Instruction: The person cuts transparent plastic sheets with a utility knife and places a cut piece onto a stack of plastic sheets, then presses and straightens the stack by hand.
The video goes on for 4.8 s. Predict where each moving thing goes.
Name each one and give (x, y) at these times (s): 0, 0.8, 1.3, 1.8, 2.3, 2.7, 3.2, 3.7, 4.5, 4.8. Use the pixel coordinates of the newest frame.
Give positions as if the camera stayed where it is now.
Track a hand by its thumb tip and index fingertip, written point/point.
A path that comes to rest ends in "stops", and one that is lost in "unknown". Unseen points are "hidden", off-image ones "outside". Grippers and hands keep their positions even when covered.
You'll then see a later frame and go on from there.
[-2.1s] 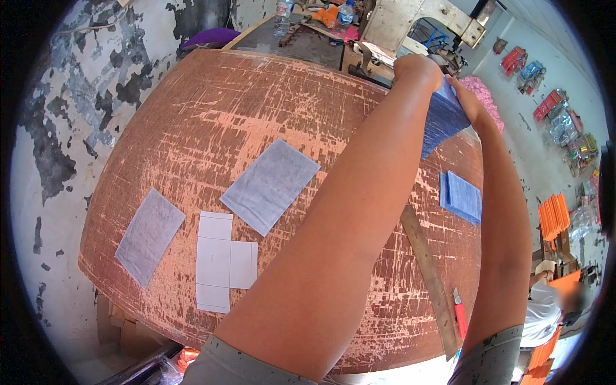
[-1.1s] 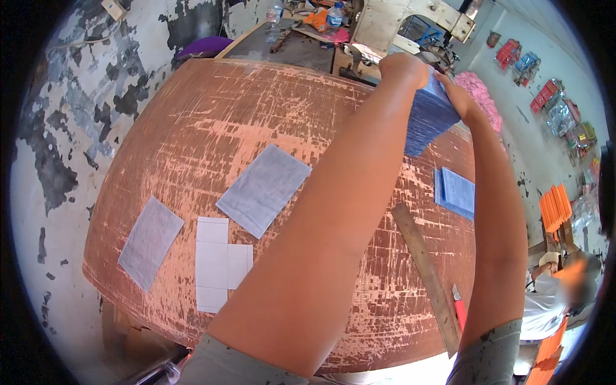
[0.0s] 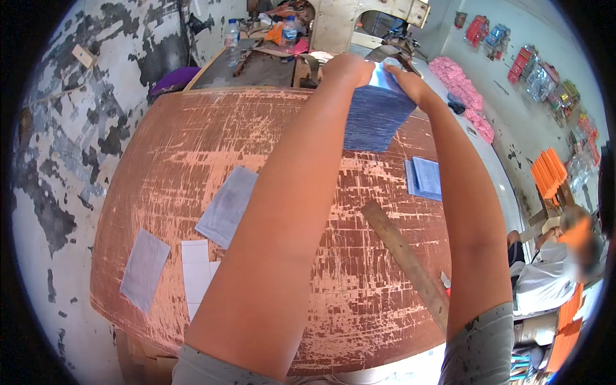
left hand: (370, 62)/(355, 65) (372, 65)/(352, 67) (365, 52)/(347, 62) (213, 189)/(221, 178) (197, 368)/(185, 353) (213, 373)/(197, 357) (220, 380)/(202, 366) (221, 378)/(201, 362) (218, 376)/(194, 356) (208, 378)/(190, 358)
right hand: (385, 65)/(394, 78) (400, 95)/(389, 84) (397, 100)/(391, 94) (394, 98)/(389, 88) (415, 234)/(421, 198) (400, 358)/(414, 337) (402, 352)/(417, 329) (402, 351)/(420, 324) (400, 351)/(416, 325) (399, 346)/(416, 323)

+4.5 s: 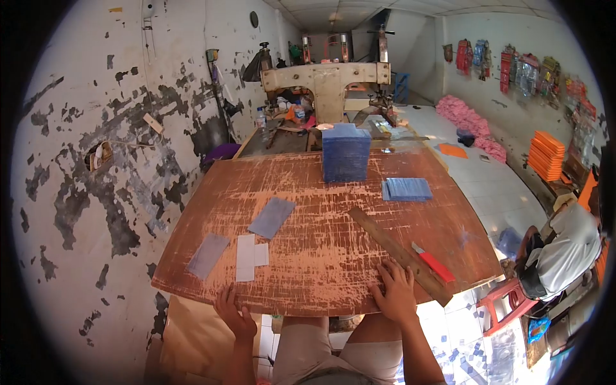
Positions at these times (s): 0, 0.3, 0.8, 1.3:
left hand: (245, 304)/(233, 289) (238, 303)/(229, 291) (311, 295)/(306, 282) (323, 298)/(311, 272)
right hand: (373, 284)/(383, 265) (372, 281)/(381, 263) (313, 302)/(314, 279) (304, 307)/(313, 268)

